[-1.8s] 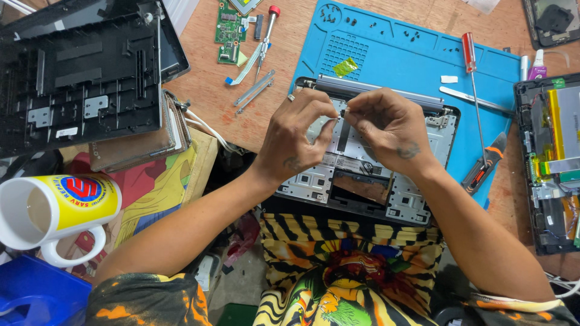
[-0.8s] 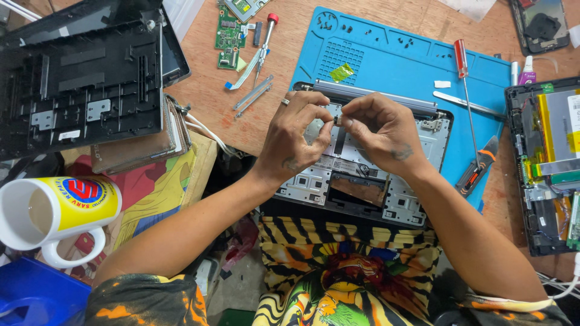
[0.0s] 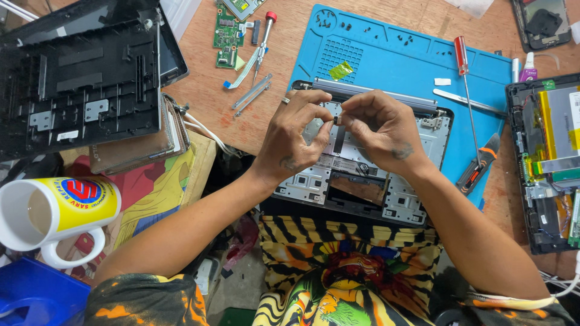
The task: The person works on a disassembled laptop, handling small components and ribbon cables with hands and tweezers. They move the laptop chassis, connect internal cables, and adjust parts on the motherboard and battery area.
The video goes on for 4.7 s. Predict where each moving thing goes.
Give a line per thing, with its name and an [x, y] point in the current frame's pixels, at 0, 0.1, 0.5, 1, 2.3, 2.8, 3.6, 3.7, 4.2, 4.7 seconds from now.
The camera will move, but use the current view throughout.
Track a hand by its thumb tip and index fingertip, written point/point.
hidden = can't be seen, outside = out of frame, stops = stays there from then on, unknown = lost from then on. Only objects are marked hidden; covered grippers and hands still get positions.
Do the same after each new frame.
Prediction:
thin wire with small connector: [336, 120] [336, 119] [336, 118] [335, 119] [334, 116] [345, 107] [340, 112] [338, 111] [337, 111] [333, 112]
left hand: [329, 126]/[326, 120] [327, 126]/[327, 116] [329, 126]/[329, 115] [329, 127]/[327, 120] [330, 122]/[327, 115] [321, 119]/[322, 102] [335, 124]/[337, 103] [334, 124]/[337, 104] [326, 119]/[334, 105] [323, 117]/[332, 105]
right hand: [346, 120]/[346, 110] [346, 120]/[346, 109] [347, 121]/[346, 109] [341, 125]/[343, 112] [337, 128]/[340, 116] [353, 113]/[354, 100] [353, 122]/[348, 108] [351, 124]/[345, 109] [349, 125]/[343, 112] [345, 125]/[341, 113]

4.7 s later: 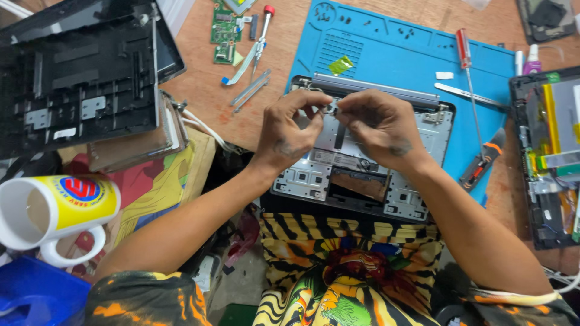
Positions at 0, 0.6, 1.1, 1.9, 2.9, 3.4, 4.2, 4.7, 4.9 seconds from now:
thin wire with small connector: [332, 107] [326, 99] [328, 106] [335, 104] [331, 112] [315, 104] [296, 81] stops
left hand: [322, 112]/[330, 99] [317, 116]/[323, 91] [318, 114]/[325, 110] [328, 106]/[331, 87] [325, 108]/[330, 101] [306, 105]/[315, 96] [300, 83]/[297, 81] stops
right hand: [344, 120]/[340, 108] [347, 109]/[344, 99] [346, 108]/[343, 100] [349, 105]/[353, 92] [339, 111]/[340, 104] [350, 104]/[352, 96] [332, 143]/[332, 125] [313, 165]/[310, 146] [323, 169]/[318, 159]

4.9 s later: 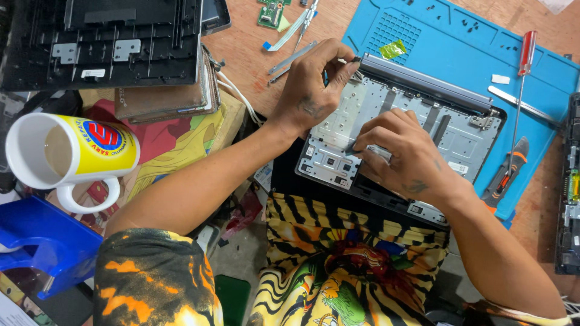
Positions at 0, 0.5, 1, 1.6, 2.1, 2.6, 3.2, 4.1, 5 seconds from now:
thin wire with small connector: [354, 62] [352, 62] [353, 64] [355, 80] [354, 80] [348, 81] stops
left hand: [358, 66]/[350, 63] [357, 68]/[350, 67] [357, 68]/[350, 67] [362, 86]/[363, 74] [360, 83]/[364, 74] [358, 82]/[361, 73] [353, 86]/[357, 78] [351, 87]/[357, 80] [347, 90]/[357, 79]
right hand: [360, 159]/[359, 148] [362, 158]/[358, 151] [363, 147]/[358, 130] [446, 83]/[447, 74] [449, 79]/[450, 73] [460, 78]/[458, 73] [429, 87]/[433, 80] [413, 107]/[401, 91] [421, 111]/[405, 97]

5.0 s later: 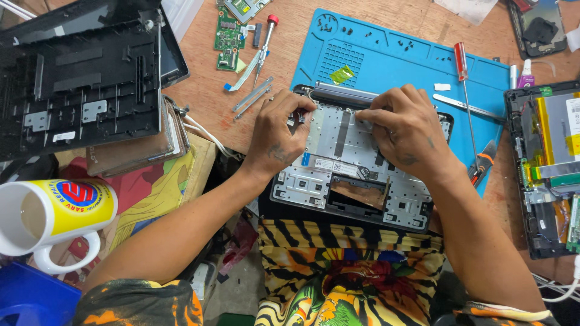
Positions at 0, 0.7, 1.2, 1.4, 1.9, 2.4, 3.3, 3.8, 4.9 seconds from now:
thin wire with small connector: [303, 110] [302, 103] [300, 97] [298, 98] [301, 102] [310, 113] stops
left hand: [306, 119]/[312, 110] [302, 106]/[304, 99] [301, 102]/[302, 91] [303, 102]/[302, 89] [306, 108]/[308, 95] [314, 113]/[312, 113] [305, 110]/[314, 91] [308, 107]/[297, 102] [276, 185]/[290, 190]
right hand: [377, 127]/[359, 118] [374, 121]/[368, 114] [374, 116]/[372, 106] [378, 116]/[376, 106] [378, 115]/[376, 107] [377, 115]/[375, 107] [377, 117]/[375, 109] [379, 118]/[377, 111] [402, 108]/[405, 91]

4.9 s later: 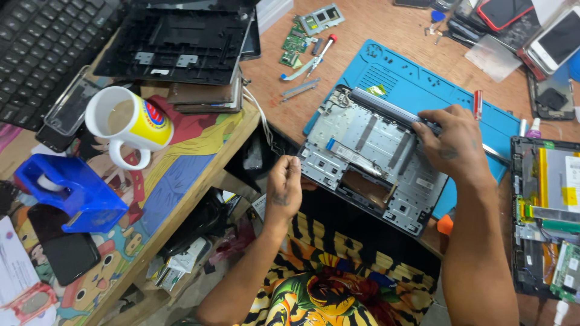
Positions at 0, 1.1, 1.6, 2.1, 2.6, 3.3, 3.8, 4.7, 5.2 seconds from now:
laptop chassis with silver metal plate: [377, 159] [306, 64] outside outside outside outside [175, 21] [180, 26] [179, 26]
left hand: [296, 158]/[305, 169] [195, 93]/[215, 94] outside [22, 29]/[54, 3] [285, 66]/[289, 53] [295, 111]/[300, 101] [299, 110]/[307, 92] [305, 115]/[313, 100] [304, 112]/[310, 100]
right hand: [415, 126]/[420, 114] [389, 76]/[376, 56] outside outside outside outside [217, 0]/outside [219, 23]/[236, 31] [220, 24]/[242, 33]

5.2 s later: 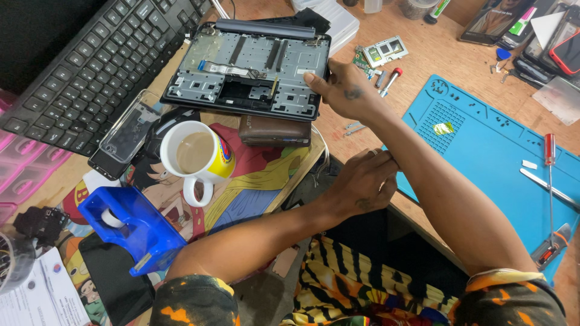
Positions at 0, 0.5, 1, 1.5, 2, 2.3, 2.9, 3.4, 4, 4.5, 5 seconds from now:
laptop chassis with silver metal plate: [248, 68] [248, 65] [233, 67] [233, 67] [233, 67] [233, 67] [233, 67] [233, 67] [233, 67] hidden hidden
orange and black utility knife: [549, 249] [549, 249] [549, 249] [549, 249] [546, 269] [547, 291] outside [528, 106] [572, 122] stops
left hand: [390, 173]/[401, 163] [388, 174]/[400, 167] [387, 177]/[398, 172] [383, 186]/[394, 182] [381, 190]/[391, 186] [379, 186]/[388, 183] [381, 185]/[389, 181] [382, 183]/[392, 178] [387, 183]/[394, 179] [401, 191]/[408, 189] [552, 319]/[568, 316]
right hand: [307, 77]/[319, 83] [312, 72]/[317, 77] [410, 114]/[425, 85] [526, 264]/[559, 243] [511, 272]/[576, 258] [515, 302]/[574, 288] [564, 171]/outside [520, 126]/[541, 113] outside outside outside

